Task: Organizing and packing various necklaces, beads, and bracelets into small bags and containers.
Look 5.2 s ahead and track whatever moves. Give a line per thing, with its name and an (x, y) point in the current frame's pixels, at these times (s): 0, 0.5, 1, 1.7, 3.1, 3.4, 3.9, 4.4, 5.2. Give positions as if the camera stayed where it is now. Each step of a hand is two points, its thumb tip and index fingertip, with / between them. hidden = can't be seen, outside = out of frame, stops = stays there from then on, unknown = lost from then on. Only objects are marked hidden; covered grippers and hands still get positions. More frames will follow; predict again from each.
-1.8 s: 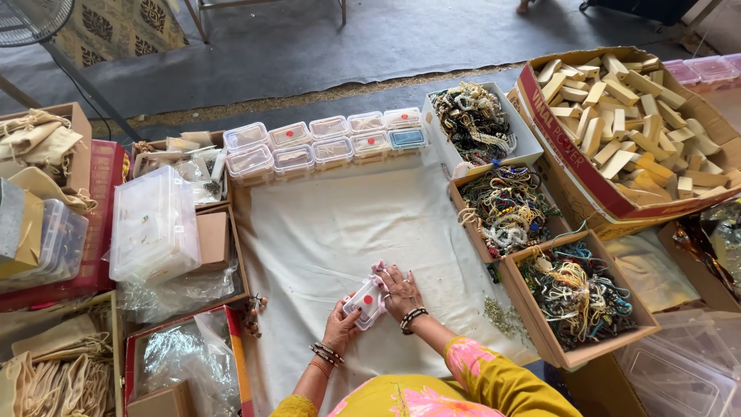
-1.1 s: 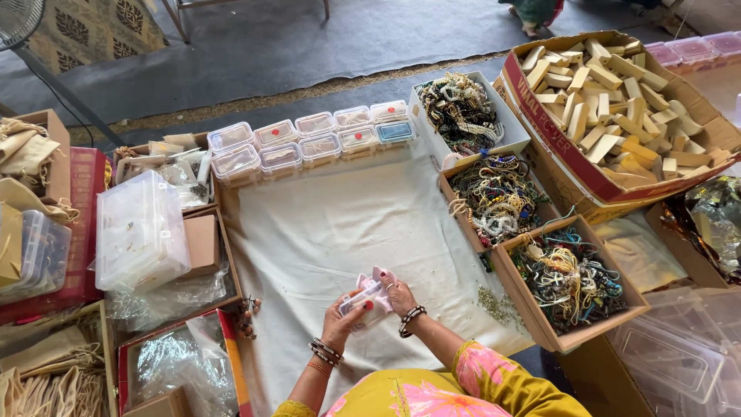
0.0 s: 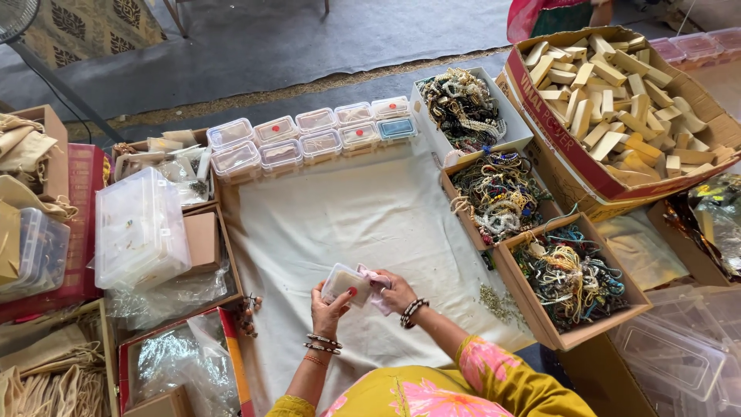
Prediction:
small clear plastic box with red sticker: (346, 286) (367, 294) (369, 294) (364, 295) (352, 284) (362, 298) (364, 303) (362, 300) (362, 295)
pink wiping cloth: (376, 290) (341, 298) (349, 278) (349, 286) (371, 275) (345, 288) (364, 289) (384, 289) (419, 293)
left hand: (349, 290)/(332, 277) (350, 299)/(354, 289) (341, 290)/(354, 290) (329, 291)/(353, 292) (345, 295)/(339, 285) (349, 302)/(354, 298) (344, 296)/(354, 296) stops
right hand: (379, 292)/(367, 275) (351, 317)/(339, 297) (351, 316)/(344, 286) (353, 310)/(347, 282) (378, 290)/(371, 280) (346, 318)/(332, 304) (352, 314)/(352, 286) (378, 277)/(376, 270) (429, 314)/(416, 284)

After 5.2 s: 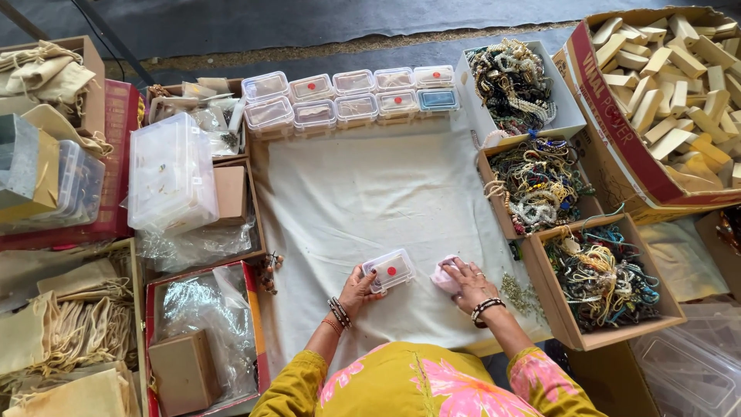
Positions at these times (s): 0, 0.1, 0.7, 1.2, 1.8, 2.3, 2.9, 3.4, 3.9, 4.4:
small clear plastic box with red sticker: (388, 270) (388, 270) (379, 264) (380, 262) (379, 261) (378, 273) (391, 270) (392, 290) (365, 265) (385, 273)
pink wiping cloth: (446, 276) (446, 276) (381, 255) (367, 267) (368, 263) (392, 255) (415, 263) (406, 267) (391, 291) (389, 253)
left hand: (374, 271)/(375, 266) (374, 271)/(375, 265) (372, 277)/(366, 261) (350, 262)/(373, 262) (350, 261)/(372, 261) (378, 275)/(373, 260) (380, 276)/(379, 260) (396, 285)/(392, 268) (362, 259)/(349, 248) (378, 278)/(374, 268)
right hand: (454, 297)/(444, 266) (461, 295)/(445, 268) (376, 276)/(372, 263) (369, 288)/(359, 259) (367, 275)/(360, 256) (386, 264)/(388, 244) (413, 251)/(404, 252) (404, 258)/(396, 257) (384, 281)/(382, 272) (386, 260)/(389, 242)

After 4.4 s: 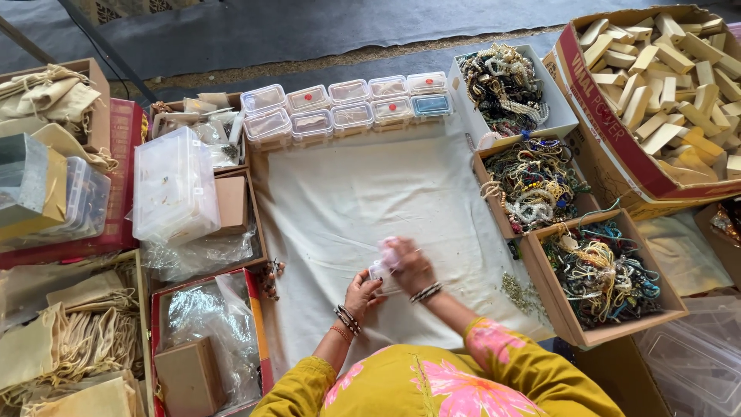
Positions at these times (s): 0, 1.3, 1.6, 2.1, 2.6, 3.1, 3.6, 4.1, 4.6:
pink wiping cloth: (389, 254) (398, 250) (406, 271) (388, 260) (404, 258) (393, 261) (401, 249) (395, 259) (393, 260)
right hand: (387, 260)/(389, 242) (404, 261)/(407, 245) (408, 256)/(407, 247) (395, 271)/(391, 259) (410, 268)/(402, 249) (388, 281)/(378, 264) (409, 254)/(411, 245) (400, 259)/(395, 258) (398, 269)/(394, 259)

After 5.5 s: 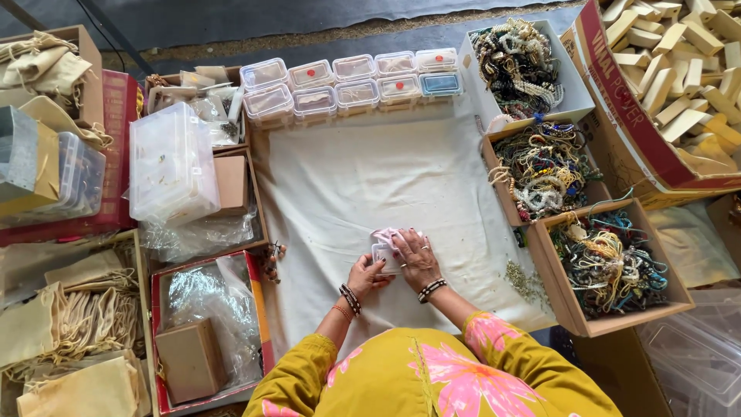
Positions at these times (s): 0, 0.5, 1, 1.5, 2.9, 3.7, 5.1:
small clear plastic box with red sticker: (387, 256) (396, 255) (393, 256) (391, 254) (406, 263) (395, 256) (386, 253)
pink wiping cloth: (389, 240) (372, 253) (386, 243) (408, 233) (411, 235) (412, 232) (402, 230)
left hand: (382, 259)/(381, 256) (380, 261)/(381, 258) (382, 260)/(381, 255) (377, 260)/(377, 254) (402, 264)/(389, 240) (383, 262)/(380, 253) (372, 261)/(372, 252)
right hand: (398, 254)/(393, 237) (379, 279)/(371, 256) (401, 268)/(387, 253) (417, 248)/(417, 232) (412, 240)/(413, 241) (407, 237)/(415, 226) (406, 244)/(408, 228)

